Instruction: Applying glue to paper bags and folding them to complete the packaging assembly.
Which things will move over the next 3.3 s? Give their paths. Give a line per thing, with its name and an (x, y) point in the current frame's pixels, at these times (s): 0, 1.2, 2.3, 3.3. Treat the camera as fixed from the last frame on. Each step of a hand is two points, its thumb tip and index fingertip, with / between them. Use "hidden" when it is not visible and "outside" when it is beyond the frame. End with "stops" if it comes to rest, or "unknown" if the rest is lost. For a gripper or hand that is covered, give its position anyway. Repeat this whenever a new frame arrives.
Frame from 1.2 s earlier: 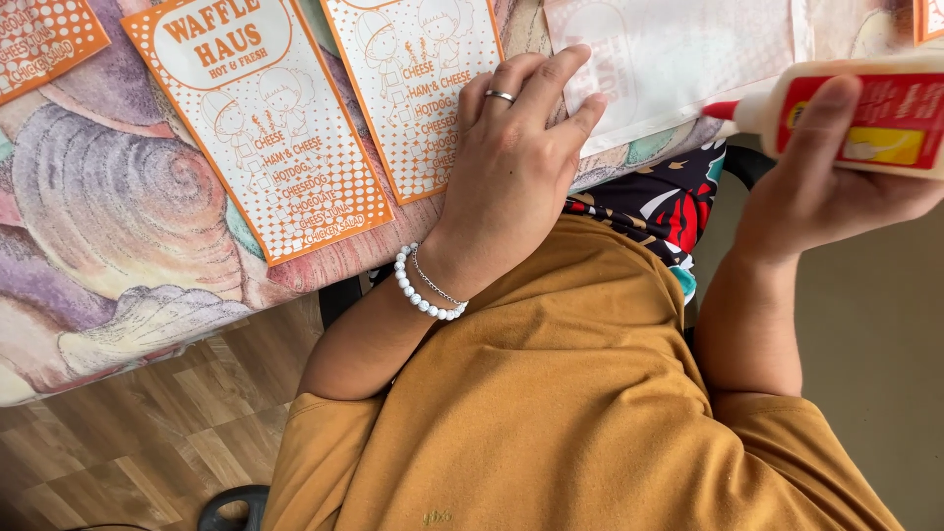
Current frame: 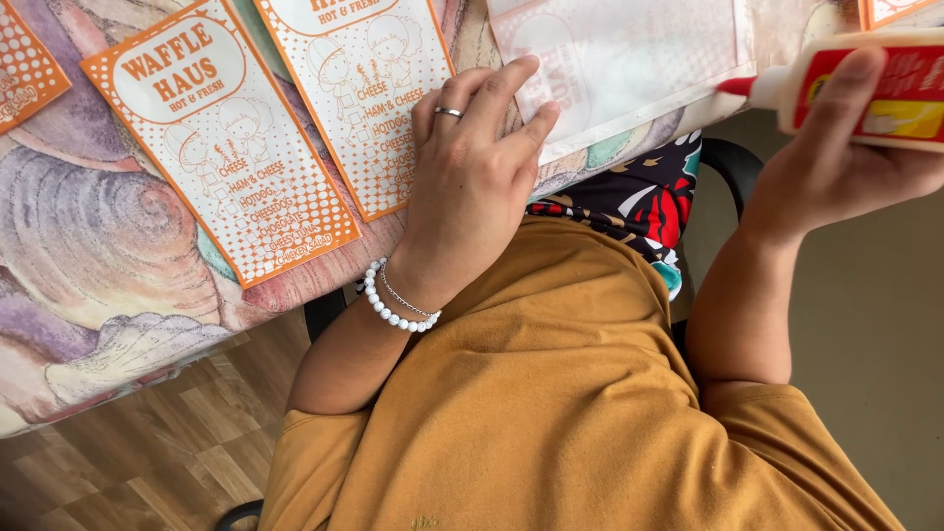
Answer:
white glue bottle with red label and tip: (863, 91) (902, 92) outside outside
white and orange Waffle Haus paper bag: (631, 71) (630, 64) (586, 40) (708, 84)
left hand: (528, 140)/(557, 109) (538, 143)/(560, 122) outside (651, 137)/outside
right hand: (874, 52)/(885, 66) (898, 59)/outside outside (798, 145)/(808, 82)

